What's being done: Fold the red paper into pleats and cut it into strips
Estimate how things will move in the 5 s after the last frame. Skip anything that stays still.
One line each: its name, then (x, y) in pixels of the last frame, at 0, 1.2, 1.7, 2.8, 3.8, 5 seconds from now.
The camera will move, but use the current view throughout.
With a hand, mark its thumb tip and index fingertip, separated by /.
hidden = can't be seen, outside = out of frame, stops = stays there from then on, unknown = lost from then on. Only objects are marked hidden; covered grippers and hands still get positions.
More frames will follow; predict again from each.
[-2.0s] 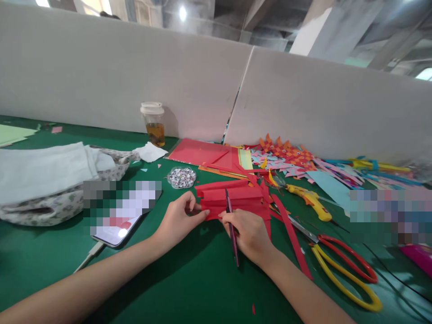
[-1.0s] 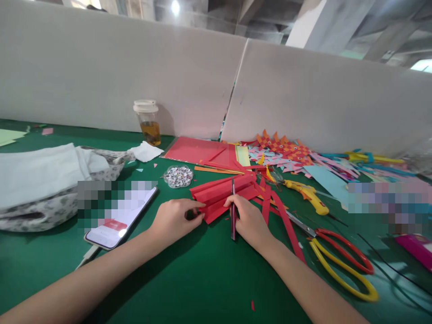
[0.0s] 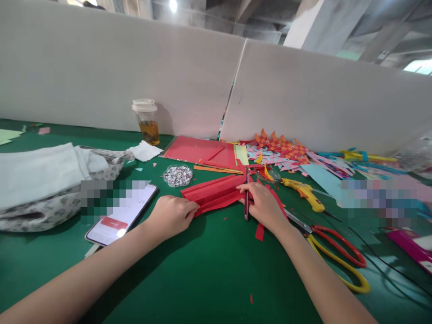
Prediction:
pleated red paper: (216, 195) (217, 198) (206, 203) (205, 197) stops
slim pink craft knife: (247, 195) (266, 192) (272, 191) (241, 201) (235, 198) (235, 196)
bunch of cut red paper strips: (263, 188) (258, 180) (256, 181) (265, 187) stops
left hand: (192, 208)/(197, 210) (202, 211)/(197, 211) stops
right hand: (244, 198)/(240, 193) (262, 187)/(266, 183) (253, 188)/(262, 185) (233, 196)/(236, 194) (225, 196)/(227, 200) (228, 196)/(233, 202)

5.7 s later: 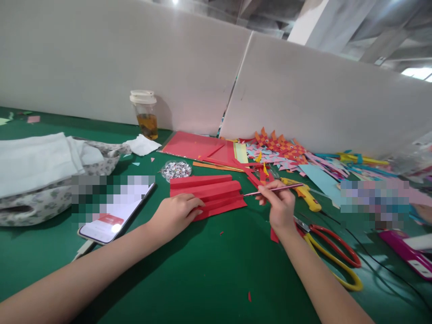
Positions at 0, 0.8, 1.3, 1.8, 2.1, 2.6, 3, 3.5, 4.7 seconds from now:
pleated red paper: (206, 195) (205, 196) (205, 196) (205, 196) (206, 196) (205, 196) (206, 196) (206, 196) (222, 192)
slim pink craft knife: (273, 190) (262, 187) (240, 195) (264, 188) (268, 186) (242, 194) (263, 186) (253, 189) (247, 189)
right hand: (259, 186)/(263, 192) (251, 186)/(255, 191) (231, 194)/(236, 199) (255, 186)/(260, 190) (259, 185)/(264, 188) (232, 192)/(237, 197) (253, 184)/(258, 189) (243, 188)/(247, 194) (239, 192)/(235, 188)

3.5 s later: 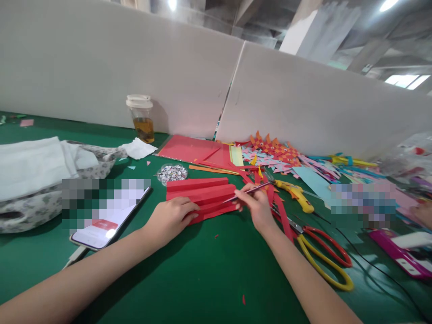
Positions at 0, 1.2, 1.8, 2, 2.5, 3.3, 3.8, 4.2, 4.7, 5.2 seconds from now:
pleated red paper: (202, 199) (218, 195) (222, 205) (217, 202) (206, 195) (209, 197) stops
slim pink craft knife: (248, 192) (242, 192) (249, 191) (247, 192) (234, 198) (230, 197) (246, 191) (241, 190) (261, 186) (250, 191)
left hand: (194, 212)/(197, 211) (194, 211)/(197, 209) (190, 216)/(192, 215) (190, 216)/(189, 216) (188, 214)/(186, 215) (192, 212)/(194, 212) stops
right hand: (237, 190)/(242, 196) (234, 195)/(230, 191) (244, 189)/(243, 192) (245, 188)/(241, 192) (228, 195)/(232, 200) (227, 192)/(231, 197) (242, 187)/(244, 193) (236, 188)/(238, 192) (259, 180)/(262, 184) (246, 187)/(248, 192)

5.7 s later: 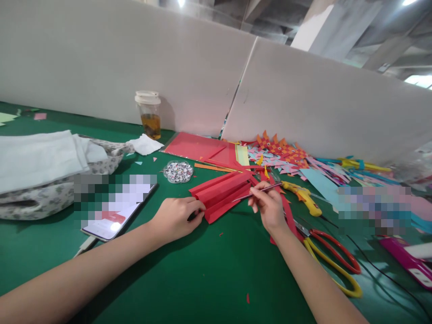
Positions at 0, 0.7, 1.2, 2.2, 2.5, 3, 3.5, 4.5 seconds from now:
slim pink craft knife: (257, 192) (240, 197) (266, 187) (261, 188) (262, 188) (260, 190) (254, 191) (248, 191)
right hand: (251, 188)/(253, 194) (238, 192)/(240, 197) (262, 183)/(264, 187) (256, 184)/(259, 188) (259, 183)/(261, 189) (254, 186)/(258, 191) (251, 186)/(255, 191) (247, 189)/(250, 194)

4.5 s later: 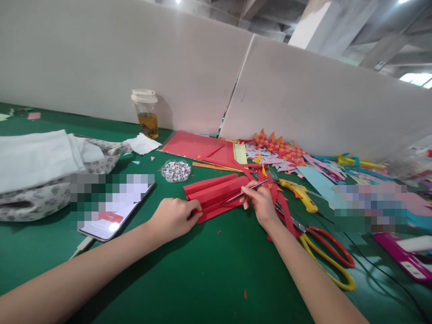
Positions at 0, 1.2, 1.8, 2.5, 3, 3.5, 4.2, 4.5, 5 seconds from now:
slim pink craft knife: (246, 190) (244, 193) (245, 194) (237, 195) (250, 189) (237, 193) (250, 190) (233, 195) (256, 186)
right hand: (245, 188)/(248, 192) (239, 190)/(241, 195) (240, 190)/(243, 195) (234, 191)/(236, 196) (245, 185)/(248, 190) (234, 189)/(236, 193) (245, 186)/(248, 191) (231, 191)/(234, 196) (251, 183)/(254, 188)

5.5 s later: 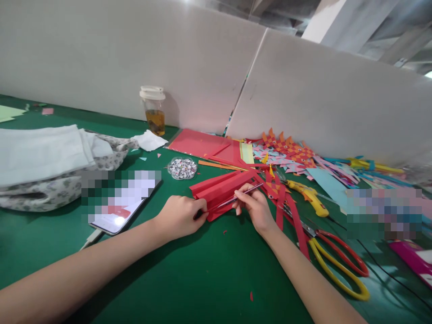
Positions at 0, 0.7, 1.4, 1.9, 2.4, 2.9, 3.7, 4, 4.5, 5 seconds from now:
slim pink craft knife: (241, 195) (252, 192) (249, 194) (248, 197) (239, 197) (248, 193) (243, 195) (252, 192) (252, 193) (239, 199)
right hand: (237, 191)/(240, 197) (246, 187)/(249, 193) (244, 190)/(247, 195) (241, 193)/(245, 199) (234, 194)/(238, 200) (242, 189)/(246, 194) (239, 191)/(242, 196) (247, 188)/(250, 194) (246, 189)/(249, 195) (234, 194)/(238, 200)

